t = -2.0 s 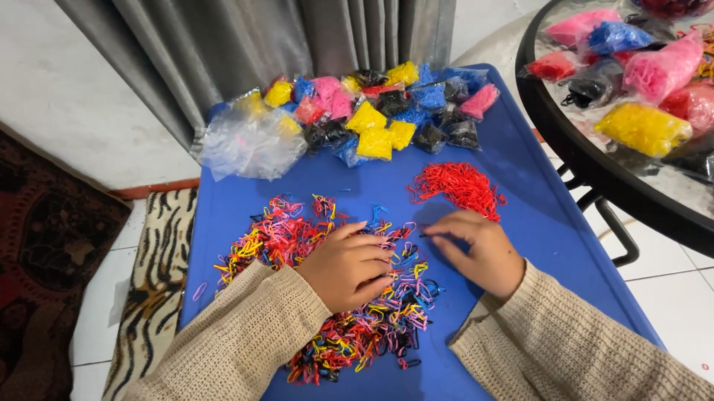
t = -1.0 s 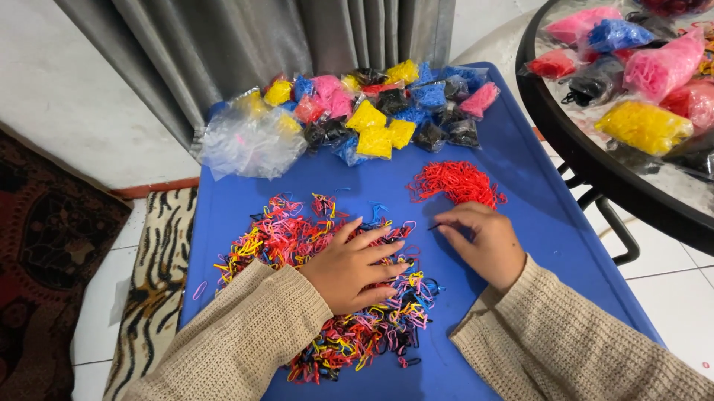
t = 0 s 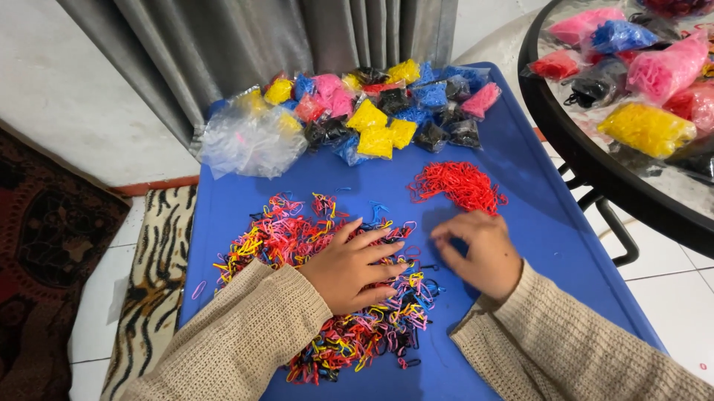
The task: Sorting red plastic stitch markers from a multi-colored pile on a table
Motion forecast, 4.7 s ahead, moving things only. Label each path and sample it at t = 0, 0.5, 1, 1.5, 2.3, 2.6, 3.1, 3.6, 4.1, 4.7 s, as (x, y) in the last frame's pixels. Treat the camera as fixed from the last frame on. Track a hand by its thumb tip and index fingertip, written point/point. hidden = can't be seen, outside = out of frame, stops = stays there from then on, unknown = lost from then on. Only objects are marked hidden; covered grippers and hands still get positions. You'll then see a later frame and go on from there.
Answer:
red stitch marker: hidden hidden hidden hidden (404, 256) (422, 234) (438, 220) hidden hidden hidden
left hand: (394, 293)/(405, 270) (396, 293)/(403, 270) (395, 293)/(403, 271) (397, 288)/(401, 273) (398, 288)/(411, 270) (397, 288)/(408, 270) (397, 290)/(404, 276) (393, 273)/(398, 247) (394, 281)/(398, 260) (392, 267)/(400, 249)
right hand: (437, 244)/(433, 238) (420, 252)/(418, 245) (435, 240)/(436, 237) (421, 238)/(415, 229) (409, 258)/(409, 257) (427, 237)/(425, 234) (444, 221)/(443, 212) (419, 247)/(405, 233) (415, 254)/(407, 241) (432, 231)/(432, 229)

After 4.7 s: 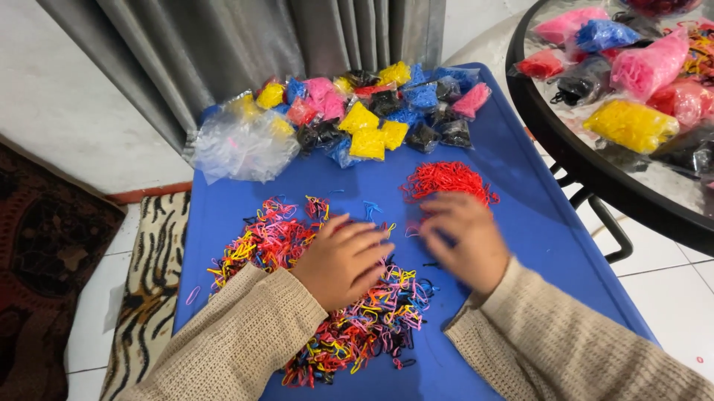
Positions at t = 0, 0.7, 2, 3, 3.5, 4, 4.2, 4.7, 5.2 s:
left hand: (385, 268)/(393, 250) (384, 270)/(387, 239) (370, 265)/(375, 262) (379, 274)/(402, 272) (383, 282)/(397, 279) (384, 277)/(395, 271) (385, 278)/(396, 270) (386, 278)/(397, 276) (388, 289)/(411, 286)
right hand: (424, 231)/(424, 229) (422, 264)/(396, 268) (416, 263)/(398, 261) (400, 265)/(399, 262) (401, 270)/(402, 263) (406, 265)/(405, 257) (399, 271)/(398, 258) stops

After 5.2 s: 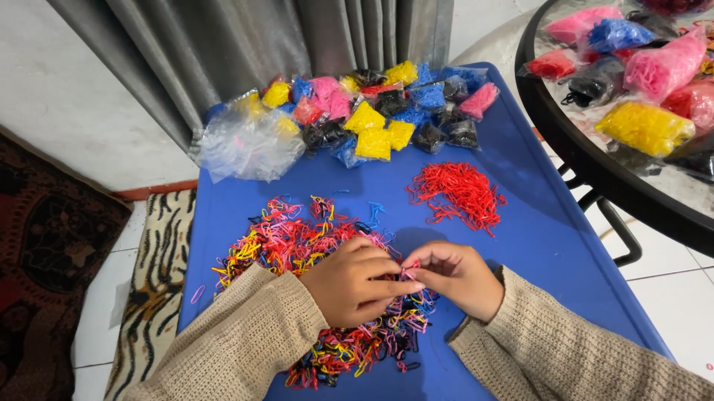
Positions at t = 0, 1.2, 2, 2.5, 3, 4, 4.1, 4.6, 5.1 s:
small tangle of red stitch markers: (407, 271) (409, 261) (425, 238) hidden hidden hidden hidden hidden hidden
pink stitch marker: hidden hidden hidden (423, 225) (407, 241) stops
left hand: (392, 293)/(416, 291) (390, 280)/(404, 272) (390, 281)/(381, 282) (394, 289)/(398, 277) stops
right hand: (408, 272)/(403, 265) (415, 256)/(404, 253) (423, 242)/(419, 236) (437, 240)/(425, 233) (410, 265)/(410, 255) (459, 216)/(459, 207) (461, 215)/(456, 208) (436, 249)/(411, 244) (437, 245)/(411, 238)

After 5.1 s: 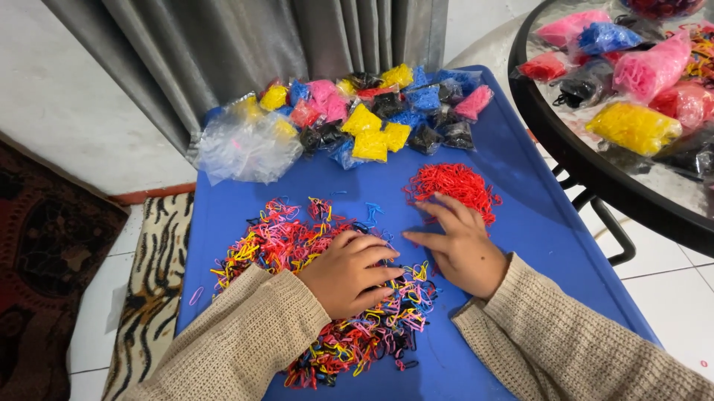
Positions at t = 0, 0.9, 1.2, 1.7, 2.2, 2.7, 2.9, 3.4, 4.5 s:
left hand: (392, 290)/(399, 275) (391, 291)/(402, 275) (392, 290)/(401, 275) (391, 290)/(401, 274) (392, 281)/(395, 268) (353, 234)/(360, 228) (353, 237)/(354, 223) (371, 257)/(363, 232) (383, 267)/(380, 266)
right hand: (434, 244)/(408, 237) (436, 256)/(433, 251) (428, 266)/(434, 260) (451, 214)/(438, 201) (450, 209)/(440, 192) (436, 217)/(427, 209) (406, 270)/(404, 228) (398, 287)/(383, 271) (406, 265)/(395, 260)

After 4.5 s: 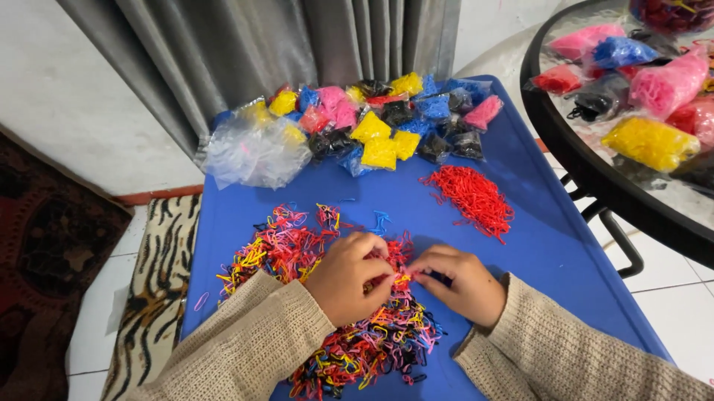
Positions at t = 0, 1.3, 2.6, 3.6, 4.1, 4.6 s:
left hand: (391, 278)/(387, 277) (396, 298)/(407, 251) (396, 288)/(402, 271) (396, 298)/(408, 274) stops
right hand: (414, 276)/(403, 271) (409, 262)/(399, 234) (424, 245)/(411, 228) (413, 262)/(403, 252) (419, 253)/(422, 252) (452, 229)/(431, 236)

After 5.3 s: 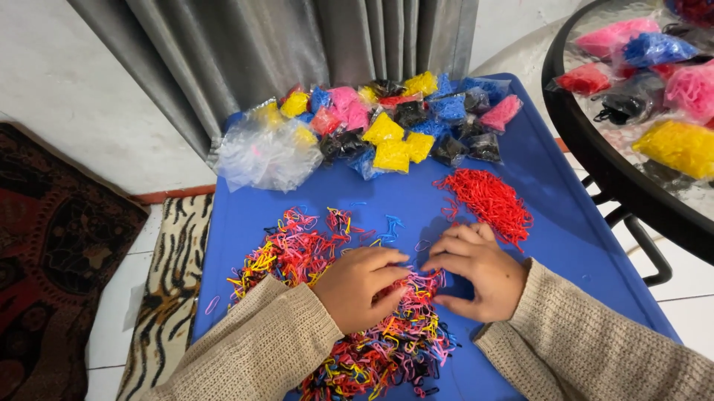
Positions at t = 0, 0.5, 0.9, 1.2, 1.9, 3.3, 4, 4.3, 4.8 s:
left hand: (405, 289)/(412, 273) (413, 313)/(420, 296) (414, 304)/(428, 290) (412, 303)/(426, 282) (414, 304)/(420, 284) (414, 310)/(421, 303) stops
right hand: (432, 303)/(422, 272) (429, 277)/(427, 273) (428, 276)/(421, 268) (430, 274)/(420, 261) (427, 288)/(418, 262) (457, 260)/(437, 266) (459, 278)/(461, 293) (432, 298)/(430, 278) (426, 289)/(427, 287)

